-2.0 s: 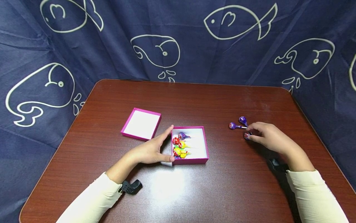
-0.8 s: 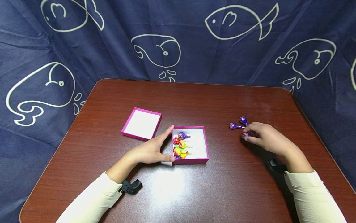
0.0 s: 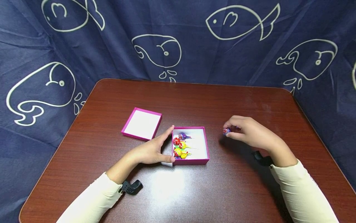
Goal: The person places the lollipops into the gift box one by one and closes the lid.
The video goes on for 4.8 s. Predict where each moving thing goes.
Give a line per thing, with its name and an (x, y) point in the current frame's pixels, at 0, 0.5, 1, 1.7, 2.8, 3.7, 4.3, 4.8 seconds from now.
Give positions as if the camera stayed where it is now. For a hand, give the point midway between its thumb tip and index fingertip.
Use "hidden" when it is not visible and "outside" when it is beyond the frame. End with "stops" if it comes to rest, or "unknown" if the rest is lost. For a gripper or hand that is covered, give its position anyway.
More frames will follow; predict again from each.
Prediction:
purple lollipop: (226, 131) (211, 131) (197, 133) (185, 140) (179, 142) stops
right hand: (229, 134) (213, 133) (198, 136) (185, 143) (180, 144) (198, 134) (235, 122) (246, 121)

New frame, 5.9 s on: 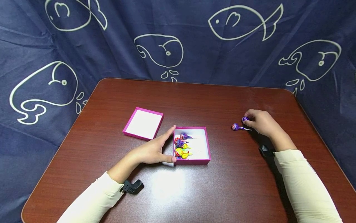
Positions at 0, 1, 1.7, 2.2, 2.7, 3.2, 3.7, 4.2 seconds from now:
purple lollipop: (245, 120) (226, 117) (197, 129) (187, 140) (186, 146) stops
right hand: (248, 120) (229, 118) (199, 131) (188, 143) (188, 147) stops

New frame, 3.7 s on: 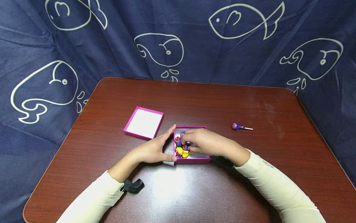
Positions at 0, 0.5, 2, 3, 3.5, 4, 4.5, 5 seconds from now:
purple lollipop: (235, 126) (235, 126) hidden (236, 126) (228, 123) (215, 122) (199, 127) (186, 134)
right hand: (189, 148) (191, 147) (234, 123) (238, 127) (230, 124) (218, 123) (202, 129) (190, 134)

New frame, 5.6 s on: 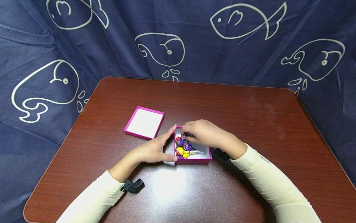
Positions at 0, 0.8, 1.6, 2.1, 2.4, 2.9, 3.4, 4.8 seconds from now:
pink gift box lid: (144, 123) (144, 123) (144, 123) (144, 123) (144, 123) (144, 123) (144, 123) (153, 98)
right hand: (187, 138) (188, 138) (206, 131) (198, 126) (181, 118) (155, 116) (150, 128) (171, 101)

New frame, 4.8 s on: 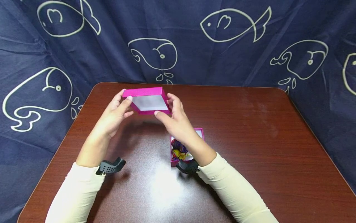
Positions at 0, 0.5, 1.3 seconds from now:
pink gift box lid: (147, 101) (169, 105) (187, 136)
left hand: (132, 93) (155, 109) (174, 150)
right hand: (165, 104) (190, 107) (206, 150)

